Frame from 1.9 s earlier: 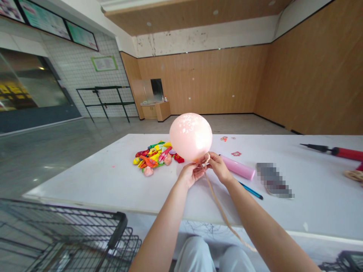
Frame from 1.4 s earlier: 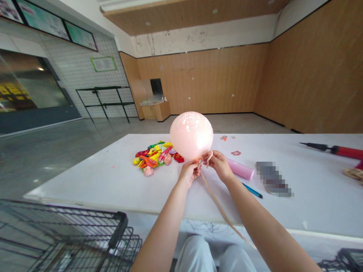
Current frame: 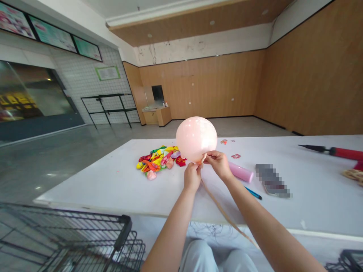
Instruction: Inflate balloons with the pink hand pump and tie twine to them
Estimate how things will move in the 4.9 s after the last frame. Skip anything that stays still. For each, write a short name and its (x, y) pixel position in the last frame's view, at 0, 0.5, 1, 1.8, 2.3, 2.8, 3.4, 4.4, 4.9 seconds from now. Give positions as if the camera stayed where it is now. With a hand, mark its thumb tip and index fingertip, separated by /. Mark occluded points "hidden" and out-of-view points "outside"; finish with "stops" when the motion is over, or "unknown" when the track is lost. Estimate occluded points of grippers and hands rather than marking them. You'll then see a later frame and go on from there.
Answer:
length of tan twine: (219, 207) (220, 205) (218, 201) (219, 194) (214, 200) stops
left hand: (202, 167)/(203, 169) (201, 165)/(201, 173) (201, 161)/(202, 168) (200, 154)/(199, 155) (196, 161)/(195, 168) (191, 160)/(191, 167) (193, 160)/(192, 163) (195, 164)/(197, 168) (199, 161)/(197, 163)
right hand: (203, 155)/(203, 157) (191, 156)/(190, 153) (205, 165)/(203, 163) (198, 164)/(199, 167) (204, 169)/(200, 171) (202, 171)/(198, 174) (200, 164)/(200, 167) (198, 153)/(198, 156) (196, 165)/(196, 167)

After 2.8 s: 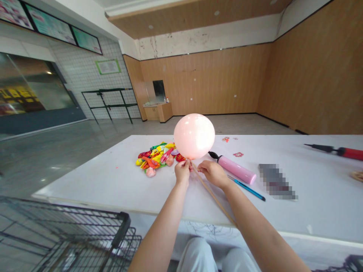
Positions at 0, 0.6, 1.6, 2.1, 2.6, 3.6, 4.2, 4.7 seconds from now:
left hand: (191, 157)/(191, 165) (193, 158)/(192, 161) (195, 162)/(197, 166) (200, 159)/(198, 161) (198, 154)/(194, 152) (194, 160)/(192, 162) (197, 160)/(196, 164) (197, 161)/(196, 163)
right hand: (203, 169)/(198, 173) (200, 162)/(200, 165) (199, 150)/(199, 154) (197, 164)/(196, 166) (194, 169)/(192, 163) (201, 162)/(200, 164) (197, 163)/(196, 165) (198, 164)/(196, 164)

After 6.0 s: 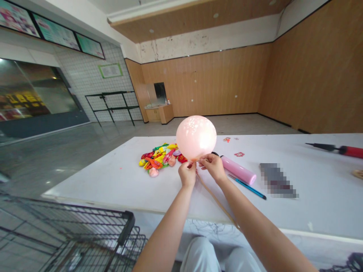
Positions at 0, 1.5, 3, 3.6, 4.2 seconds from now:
inflated pale pink balloon: (196, 138) (194, 136) (204, 131) (195, 137) (200, 136)
right hand: (198, 159)/(200, 160) (187, 154)/(182, 154) (193, 164)/(193, 166) (197, 162)/(197, 164) (198, 162)/(197, 163)

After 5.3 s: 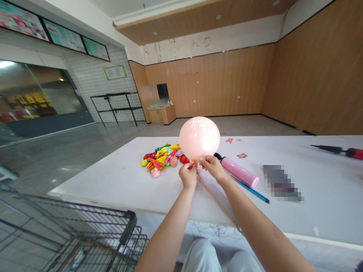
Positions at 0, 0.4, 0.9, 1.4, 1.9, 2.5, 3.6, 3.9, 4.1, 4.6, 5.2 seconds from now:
inflated pale pink balloon: (199, 138) (199, 137) (196, 139) (198, 132) (204, 131) (196, 137) stops
length of tan twine: (217, 200) (217, 200) (213, 198) (213, 196) (212, 195) (212, 199) (213, 196) (214, 197) (213, 197) (217, 193) (216, 192)
right hand: (199, 159)/(201, 166) (191, 153)/(188, 152) (198, 165)/(198, 167) (199, 165)/(196, 162) (197, 163)/(197, 165) (196, 163)/(197, 166) (198, 162)/(200, 163) (198, 165)/(197, 165) (197, 168)/(193, 165) (197, 165)/(198, 165) (199, 162)/(201, 164)

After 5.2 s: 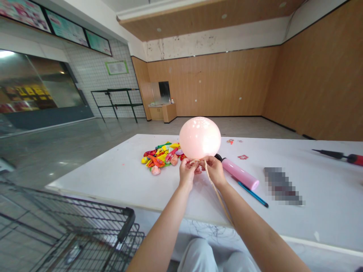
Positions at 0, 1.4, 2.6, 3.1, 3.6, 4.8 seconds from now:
right hand: (200, 161)/(202, 164) (203, 159)/(203, 163) (199, 166)/(203, 167) (205, 161)/(206, 163) (204, 166)/(204, 163) (207, 164)/(202, 162)

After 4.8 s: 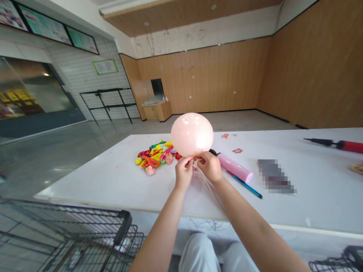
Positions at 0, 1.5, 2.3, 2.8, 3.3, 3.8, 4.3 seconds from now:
inflated pale pink balloon: (192, 135) (190, 135) (193, 135) (189, 135) (184, 134) stops
left hand: (195, 160)/(195, 158) (192, 159)/(191, 161) (190, 161)/(192, 156) (188, 160)/(189, 160) (186, 160)/(186, 160) (186, 159)/(186, 160) (189, 159)/(187, 159)
right hand: (201, 161)/(196, 159) (199, 160)/(196, 163) (196, 159)/(195, 161) (195, 160)/(194, 161) (195, 160)/(195, 162) (196, 160)/(195, 162) (194, 166)/(192, 165)

